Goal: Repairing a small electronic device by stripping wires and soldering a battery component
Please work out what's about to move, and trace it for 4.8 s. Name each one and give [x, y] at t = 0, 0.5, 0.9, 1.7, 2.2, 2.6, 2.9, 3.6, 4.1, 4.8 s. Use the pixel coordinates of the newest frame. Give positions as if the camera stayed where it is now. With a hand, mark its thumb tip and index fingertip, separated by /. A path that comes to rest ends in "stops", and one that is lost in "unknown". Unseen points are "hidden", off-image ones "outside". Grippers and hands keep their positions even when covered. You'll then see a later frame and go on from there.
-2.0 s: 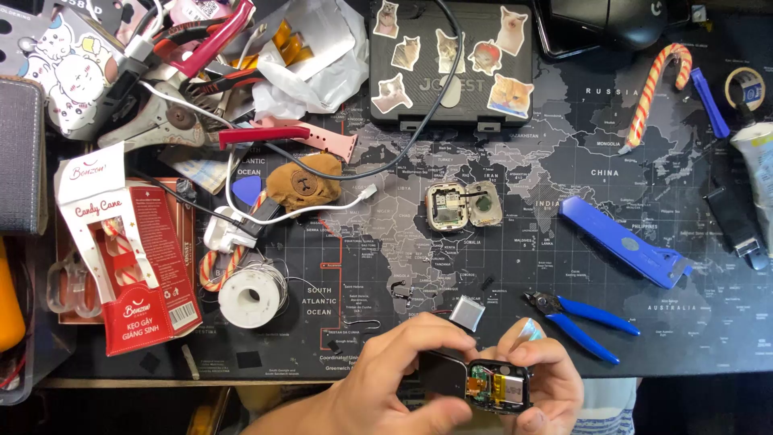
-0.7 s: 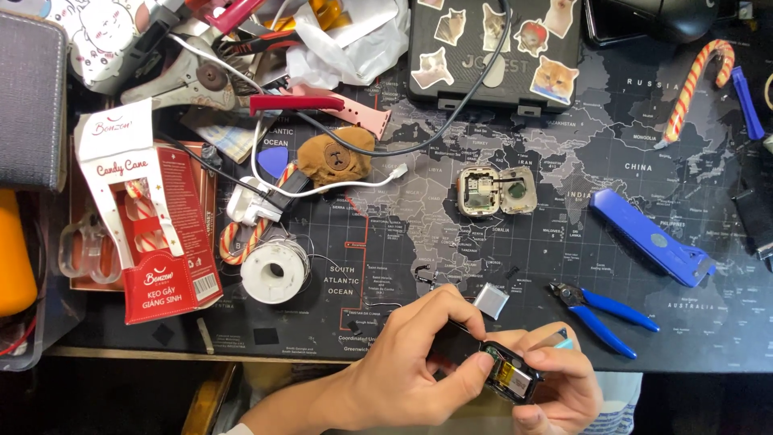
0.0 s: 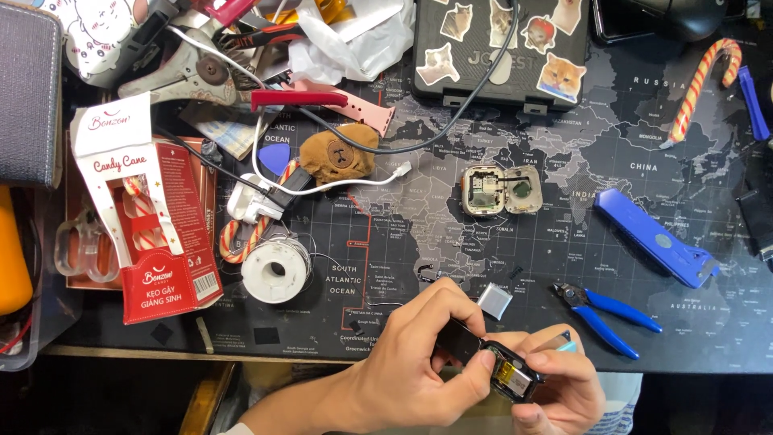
left hand: [490, 356]/[478, 334] [486, 352]/[473, 333] [486, 350]/[474, 330] [488, 353]/[479, 335] [485, 367]/[487, 334] [492, 369]/[489, 342] stops

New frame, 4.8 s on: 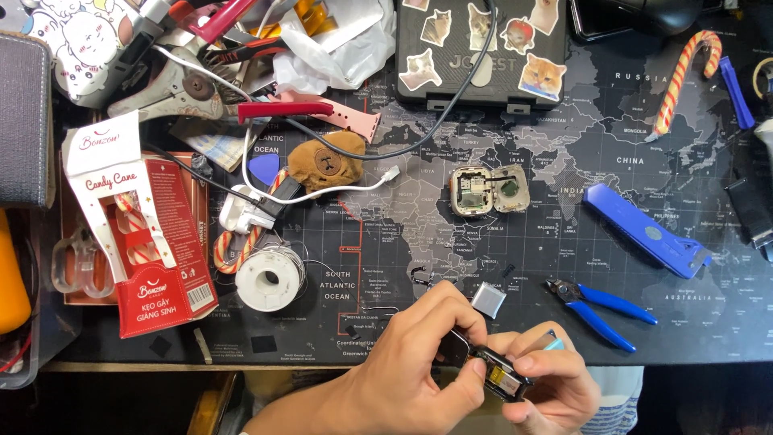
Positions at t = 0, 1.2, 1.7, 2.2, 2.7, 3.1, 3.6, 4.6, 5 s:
left hand: [479, 360]/[477, 344] [488, 360]/[477, 329] [486, 354]/[479, 334] [485, 358]/[472, 337] stops
right hand: [516, 413]/[522, 363] [510, 413]/[529, 372] [506, 417]/[532, 378] [503, 414]/[531, 377] [495, 411]/[523, 376] [499, 411]/[525, 375] stops

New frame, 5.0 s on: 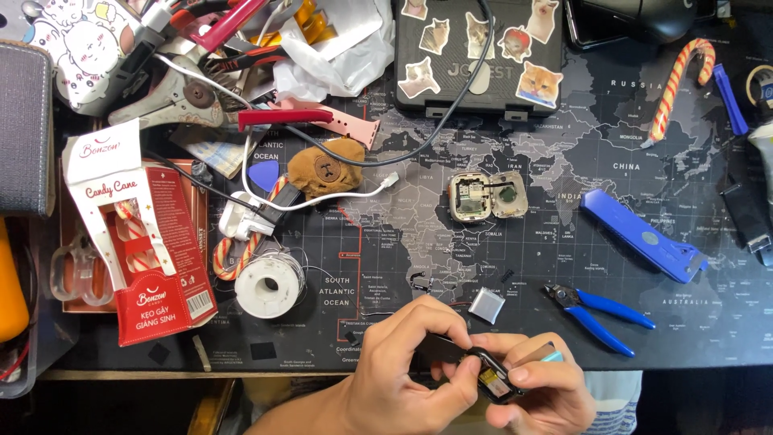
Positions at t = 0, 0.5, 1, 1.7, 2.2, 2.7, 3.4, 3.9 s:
teal and metal pry card: [545, 355] [545, 353] [547, 352] [544, 351] [551, 358] [560, 370] [558, 365] [553, 363]
left hand: [474, 357]/[462, 341] [478, 360]/[469, 343] [470, 354]/[477, 339] [474, 360]/[467, 329] [485, 365]/[477, 341] [489, 364]/[480, 344] [479, 358]/[470, 344] [484, 359]/[470, 347]
right hand: [499, 415]/[518, 377] [500, 416]/[521, 374] [499, 418]/[520, 376] [496, 417]/[519, 374] [496, 423]/[529, 381] [493, 422]/[532, 387] [493, 418]/[532, 385] [488, 417]/[528, 382]

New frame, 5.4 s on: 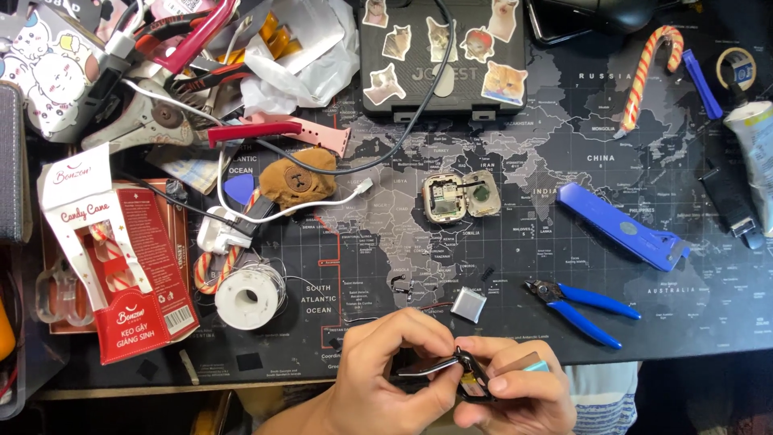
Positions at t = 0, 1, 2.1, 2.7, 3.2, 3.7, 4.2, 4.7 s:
opened black smartwatch: [465, 373] [455, 378] [459, 362] [460, 360] [457, 362] [460, 358] [455, 353] [440, 349]
teal and metal pry card: [525, 365] [517, 361] [524, 339] stops
left hand: [462, 365]/[444, 353] [455, 372]/[433, 361] [446, 357]/[441, 342] [446, 364]/[443, 343] [448, 358]/[444, 341] [446, 353]/[453, 334] [445, 353]/[449, 332] [427, 341]/[441, 324]
right hand: [461, 419]/[498, 385] [459, 427]/[492, 382] [470, 409]/[498, 357] [466, 403]/[500, 355] [460, 406]/[497, 357] [449, 404]/[501, 353] [435, 396]/[488, 340] [446, 416]/[495, 328]

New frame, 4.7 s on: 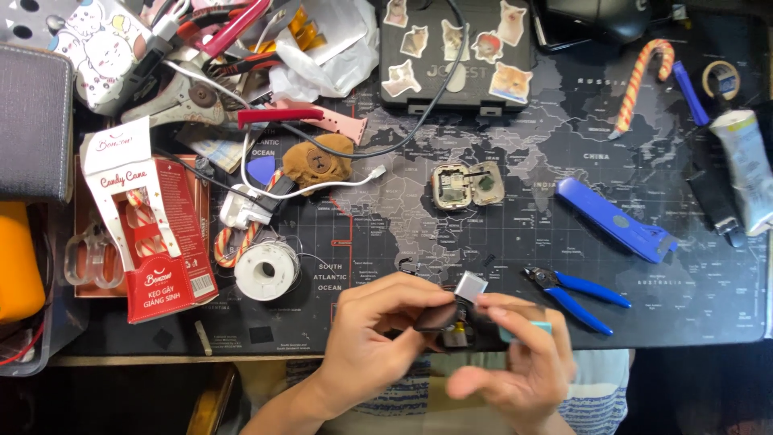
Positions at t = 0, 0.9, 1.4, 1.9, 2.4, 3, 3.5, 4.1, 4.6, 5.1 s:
opened black smartwatch: [448, 326] [405, 302] [413, 301] [397, 296] [388, 294] [385, 295] [395, 287] [407, 288] [400, 291] [397, 290]
teal and metal pry card: [525, 324] [522, 275] stops
small blue plastic pry tool: [690, 93] [690, 93] [685, 68] [636, 186] [419, 293] [416, 296] [417, 296] [432, 297] [444, 298] hidden
left hand: [436, 320]/[450, 303] [392, 299]/[402, 285] [398, 293]/[413, 280] [379, 293]/[395, 275] [374, 285]/[388, 269] [373, 284]/[387, 271] [384, 286]/[392, 267] [384, 287]/[394, 270] [382, 283]/[386, 268] [378, 278]/[388, 268]
right hand: [452, 390]/[500, 311] [572, 263]/[573, 246] [687, 82]/[700, 70] [624, 232]/[611, 255] [427, 290]/[425, 286] [425, 290]/[425, 296] [426, 292]/[430, 301] [428, 298]/[429, 297] [432, 303]/[436, 305] [431, 304]/[437, 309]

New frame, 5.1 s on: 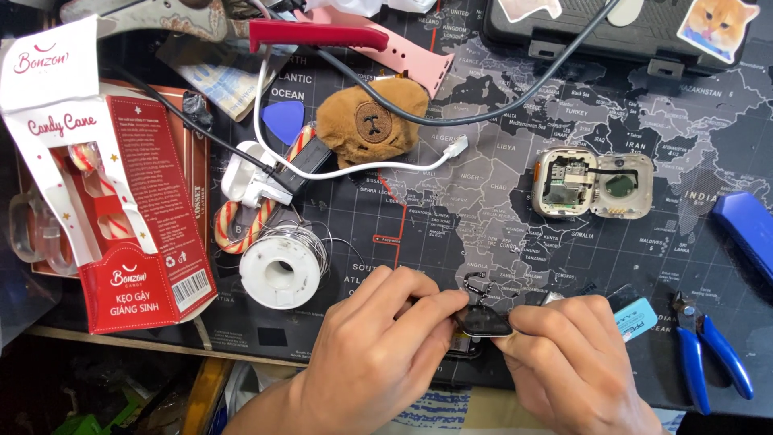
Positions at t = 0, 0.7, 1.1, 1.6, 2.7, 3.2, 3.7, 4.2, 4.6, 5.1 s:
left hand: [446, 305]/[464, 296] [459, 320]/[465, 297] [475, 365]/[462, 294] [480, 359]/[462, 296] [488, 356]/[458, 294] stops
right hand: [504, 337]/[510, 344] [504, 336]/[515, 344] [500, 335]/[508, 338] [498, 332]/[507, 339] [498, 332]/[513, 345] [498, 334]/[510, 338] [499, 333]/[512, 341] [499, 333]/[505, 334] [495, 330]/[507, 334] [502, 337]/[502, 330]

